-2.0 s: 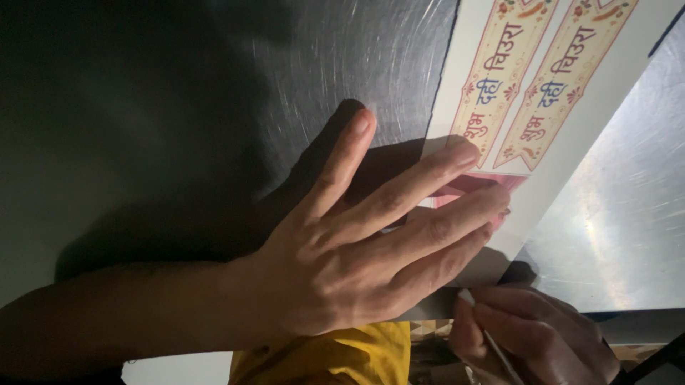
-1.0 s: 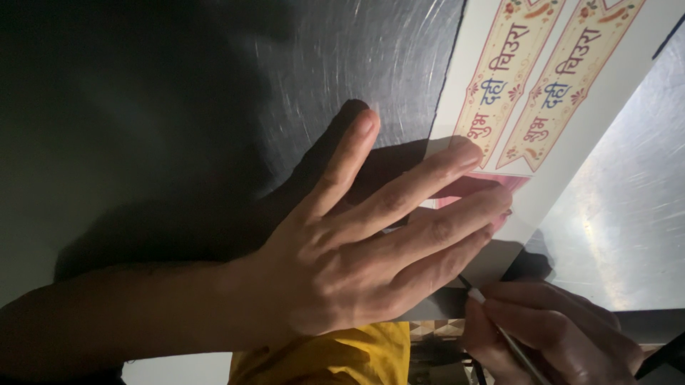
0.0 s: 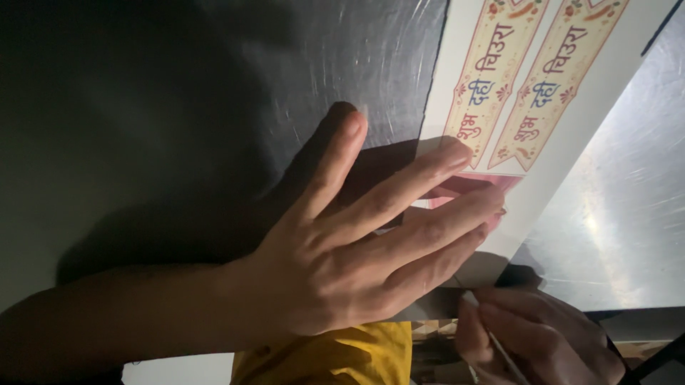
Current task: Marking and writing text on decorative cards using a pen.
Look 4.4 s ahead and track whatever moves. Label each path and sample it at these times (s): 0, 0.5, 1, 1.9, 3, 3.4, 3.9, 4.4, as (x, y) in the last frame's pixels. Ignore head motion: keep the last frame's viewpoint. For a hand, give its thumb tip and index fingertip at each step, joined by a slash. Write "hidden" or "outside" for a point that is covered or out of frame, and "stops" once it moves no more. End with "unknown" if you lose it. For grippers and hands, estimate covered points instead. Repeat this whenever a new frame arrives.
white printed card sheet with decorative banners: (507, 135) (507, 135) (507, 135) (506, 134) (460, 138) (460, 138) (461, 136) (435, 135)
slim silver pen: (499, 344) (490, 344) (487, 344) (486, 346) (515, 347) (510, 344) (509, 342) (518, 340)
right hand: (461, 295)/(488, 302) (450, 299)/(483, 310) (449, 297)/(484, 310) (450, 301)/(485, 315) (479, 296)/(512, 312) (479, 295)/(508, 306) (475, 289)/(506, 307) (480, 288)/(515, 302)

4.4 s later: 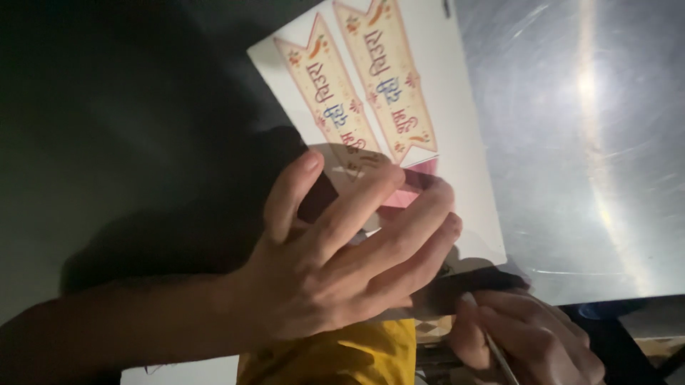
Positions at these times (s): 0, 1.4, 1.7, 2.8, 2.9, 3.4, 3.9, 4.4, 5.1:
white printed card sheet with decorative banners: (387, 150) (339, 258) (340, 256) stops
slim silver pen: (491, 343) (550, 334) (541, 330) (558, 323) (557, 323) (562, 326) (578, 323) (573, 329) (537, 323)
left hand: (399, 267)/(425, 231) (409, 278)/(422, 258) (410, 272)/(420, 257) (406, 276)/(422, 255) (407, 273)/(424, 255) (412, 275)/(425, 259) (409, 279)/(418, 261) (410, 278)/(422, 257) (409, 277)/(416, 261)
right hand: (454, 294)/(486, 306) (492, 301)/(511, 284) (485, 294)/(508, 291) (487, 289)/(512, 281) (484, 285)/(508, 282) (488, 295)/(505, 291) (501, 293)/(522, 278) (524, 294)/(536, 278) (487, 280)/(507, 280)

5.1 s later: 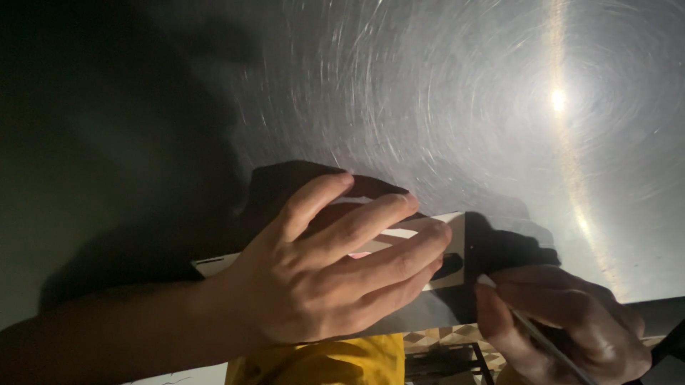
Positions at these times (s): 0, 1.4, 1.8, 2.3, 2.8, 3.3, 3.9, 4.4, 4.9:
white printed card sheet with decorative banners: (342, 261) (341, 261) (343, 262) (344, 260) (347, 261) (370, 263) (382, 317) (377, 309) (370, 303)
slim silver pen: (532, 330) (522, 336) (514, 340) (510, 343) (510, 347) (547, 368) (487, 383) (446, 373) (436, 365)
left hand: (414, 285)/(420, 270) (409, 278)/(419, 262) (411, 277)/(418, 263) (413, 278)/(417, 263) (415, 278)/(422, 262) (406, 277)/(441, 264) (394, 327)/(429, 292) (384, 301)/(409, 283) (378, 286)/(403, 278)
right hand: (485, 289)/(504, 289) (480, 293)/(498, 300) (479, 297)/(501, 297) (472, 296)/(499, 296) (474, 306)/(497, 299) (518, 341)/(538, 333) (460, 339)/(491, 341) (418, 338)/(447, 336) (411, 326)/(440, 334)

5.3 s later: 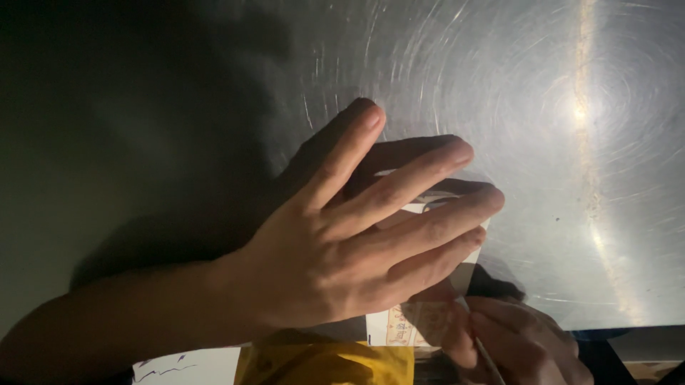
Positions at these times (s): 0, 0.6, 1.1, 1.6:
slim silver pen: (478, 343) (473, 344) (475, 345) (541, 346)
right hand: (450, 305)/(477, 314) (449, 298)/(477, 312) (449, 318)/(463, 320) (532, 324)/(546, 305)

